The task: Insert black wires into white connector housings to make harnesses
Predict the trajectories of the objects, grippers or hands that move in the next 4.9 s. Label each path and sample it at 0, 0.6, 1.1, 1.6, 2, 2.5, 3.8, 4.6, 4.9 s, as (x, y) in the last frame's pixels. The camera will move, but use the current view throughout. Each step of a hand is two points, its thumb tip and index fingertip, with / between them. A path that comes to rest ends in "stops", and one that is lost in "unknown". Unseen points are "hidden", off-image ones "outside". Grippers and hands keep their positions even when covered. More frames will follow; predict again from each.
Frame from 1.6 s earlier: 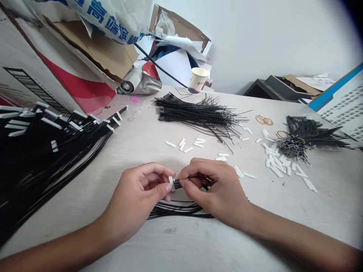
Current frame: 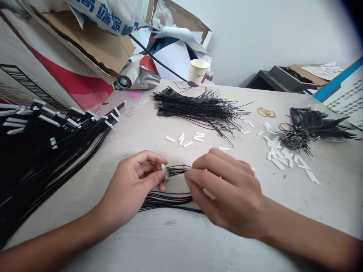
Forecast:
black wire harness with white connector: (177, 193) (171, 189) (170, 189) (169, 189) (171, 189) (172, 189) (175, 193) stops
left hand: (169, 171)/(167, 165) (165, 167)/(160, 162) (164, 167)/(160, 162) (164, 168)/(160, 163) (164, 169)/(160, 164) (163, 168)/(160, 164) (164, 168)/(162, 167) (164, 167)/(162, 165) (164, 167)/(161, 164)
right hand: (192, 179)/(187, 186) (178, 204)/(180, 210) (183, 203)/(179, 213) (178, 207)/(178, 215) (181, 217)/(180, 228) (191, 216)/(179, 228) (286, 244)/(287, 246) (224, 222)/(211, 236) (276, 166)/(260, 212)

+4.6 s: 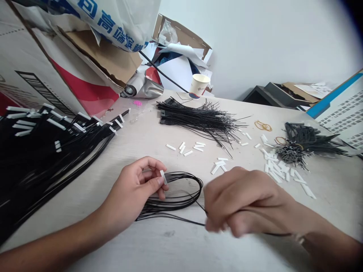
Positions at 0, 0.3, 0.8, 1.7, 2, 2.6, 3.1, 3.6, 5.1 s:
black wire harness with white connector: (179, 201) (178, 200) (179, 201) (180, 206) (178, 208) (179, 209) (179, 210) (179, 210) (172, 201)
left hand: (167, 175)/(164, 173) (167, 175)/(164, 172) (167, 176)/(164, 173) (169, 180)/(167, 177) (170, 181)/(169, 178) (171, 182)/(172, 179) (171, 182)/(172, 180) (172, 184)/(172, 180) (165, 177)/(163, 174)
right hand: (227, 234)/(214, 247) (275, 182)/(262, 225) (227, 174)/(205, 165) (186, 174)/(179, 178) (186, 178)/(179, 186) (186, 178)/(180, 186) (187, 180)/(182, 190) (186, 180)/(180, 188) (181, 227)/(181, 241)

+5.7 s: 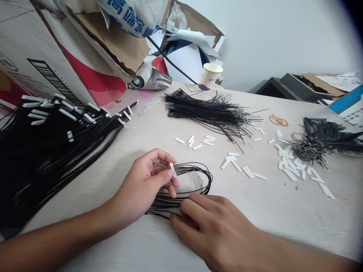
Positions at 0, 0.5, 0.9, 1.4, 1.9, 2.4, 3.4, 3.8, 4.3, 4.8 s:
black wire harness with white connector: (183, 193) (184, 193) (186, 195) (189, 194) (189, 195) (182, 194) (204, 206) (205, 195) (180, 182) (187, 187)
left hand: (176, 169)/(175, 166) (176, 170)/(174, 165) (177, 168)/(174, 165) (175, 168)/(173, 165) (176, 168)/(174, 165) (176, 170)/(174, 166) (175, 168)/(174, 164) (170, 160)/(168, 155) (164, 158)/(161, 154) (172, 165)/(169, 160)
right hand: (187, 223)/(185, 235) (196, 212)/(193, 227) (216, 217)/(209, 231) (243, 247)/(232, 269) (210, 219)/(208, 226) (195, 209)/(195, 222) (217, 238)/(210, 239) (250, 262)/outside (197, 244)/(169, 233) (261, 158)/(252, 147)

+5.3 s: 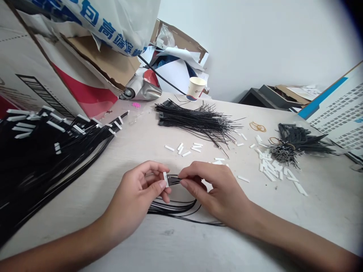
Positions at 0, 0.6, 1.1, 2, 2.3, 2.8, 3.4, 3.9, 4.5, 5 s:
black wire harness with white connector: (179, 206) (179, 208) (179, 209) (173, 204) (173, 203) (174, 202) (174, 199) (180, 205) (182, 209) (183, 213)
left hand: (169, 180)/(169, 174) (171, 184)/(173, 181) (174, 186)/(175, 182) (169, 179)/(167, 173) (167, 176)/(165, 170) (166, 176)/(164, 170) (166, 174)/(164, 169) (169, 180)/(167, 175) (174, 186)/(173, 183) (175, 188)/(175, 185)
right hand: (184, 179)/(181, 182) (189, 182)/(184, 188) (189, 183)/(183, 189) (185, 214)/(185, 225) (184, 222)/(184, 233) (200, 224)/(194, 237) (246, 198)/(239, 194) (184, 178)/(180, 184) (183, 183)/(181, 188) (179, 188)/(182, 191)

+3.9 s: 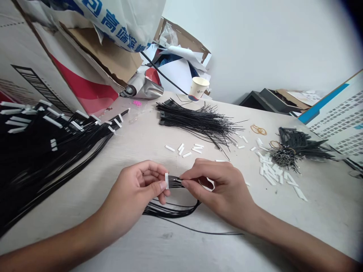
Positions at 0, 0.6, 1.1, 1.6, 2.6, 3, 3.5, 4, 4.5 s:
black wire harness with white connector: (180, 207) (183, 212) (183, 216) (173, 204) (172, 201) (172, 207) (181, 213) (183, 214) (182, 218)
left hand: (170, 181)/(168, 175) (175, 188)/(173, 184) (176, 190)/(176, 187) (168, 177)/(165, 172) (163, 174)/(160, 168) (166, 176)/(163, 170) (174, 186)/(172, 182) (175, 188)/(172, 185) (175, 191)/(173, 187)
right hand: (185, 180)/(181, 186) (183, 184)/(182, 190) (180, 189)/(183, 193) (185, 211)/(186, 218) (223, 269)/outside (227, 179)/(220, 169) (187, 180)/(181, 187) (188, 182)/(183, 190) (183, 187)/(185, 195)

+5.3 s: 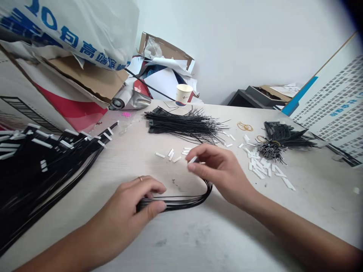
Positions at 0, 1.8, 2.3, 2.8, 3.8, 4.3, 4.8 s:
black wire harness with white connector: (190, 201) (176, 155) (63, 194) (89, 162) stops
black wire harness with loose ends: hidden hidden hidden hidden (182, 124) (249, 72) (245, 77)
left hand: (164, 199)/(165, 196) (124, 200)/(125, 205) unknown
right hand: (185, 166)/(187, 163) (243, 133)/(248, 138) (120, 146)/(124, 141) (159, 127)/(160, 123) (162, 114)/(163, 113) (270, 52)/(259, 59) (292, 11)/(282, 37)

